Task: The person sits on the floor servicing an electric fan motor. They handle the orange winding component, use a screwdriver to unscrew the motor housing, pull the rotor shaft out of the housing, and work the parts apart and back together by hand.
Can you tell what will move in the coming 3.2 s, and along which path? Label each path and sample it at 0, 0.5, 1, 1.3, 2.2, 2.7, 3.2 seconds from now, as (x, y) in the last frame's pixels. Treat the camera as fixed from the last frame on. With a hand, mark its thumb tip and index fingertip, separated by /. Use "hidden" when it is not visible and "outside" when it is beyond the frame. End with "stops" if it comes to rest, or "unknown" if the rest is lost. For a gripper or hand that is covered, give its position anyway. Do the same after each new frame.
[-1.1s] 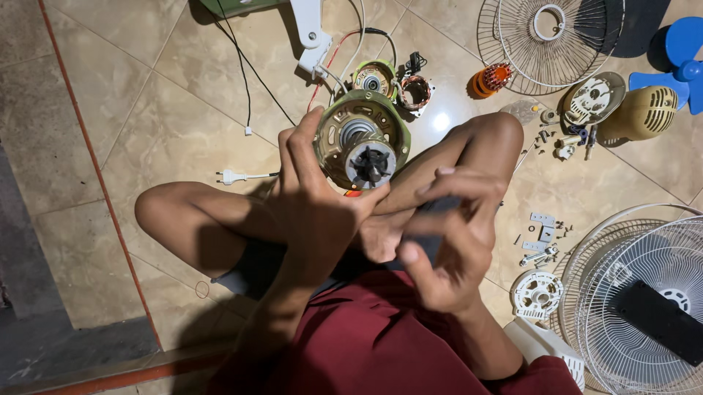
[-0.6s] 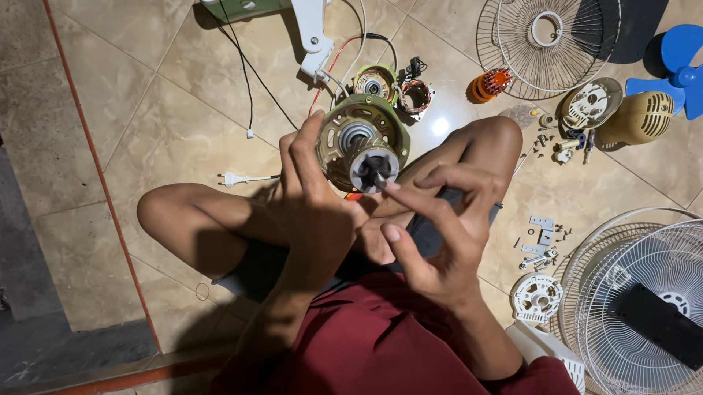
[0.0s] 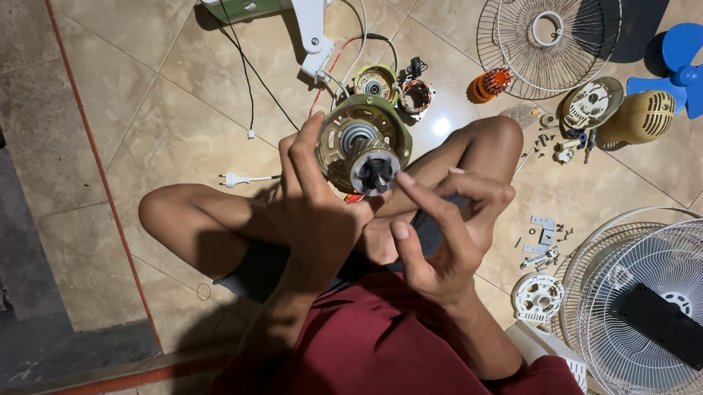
motor housing with rotor shaft: (365, 147) (366, 160) (417, 147) (493, 171) (651, 286) (636, 273) (661, 268)
left hand: (379, 177)/(316, 115) (403, 203)/(359, 124) (440, 181)/(415, 124) (506, 203)/(494, 152) (530, 227)/(536, 197) (481, 208)/(485, 184) (423, 189)/(423, 165)
right hand: (391, 230)/(406, 189) (444, 193)/(455, 151) (456, 177)/(470, 128) (512, 198)/(516, 156) (681, 288)/(661, 294) (661, 269)/(662, 277) (667, 267)/outside

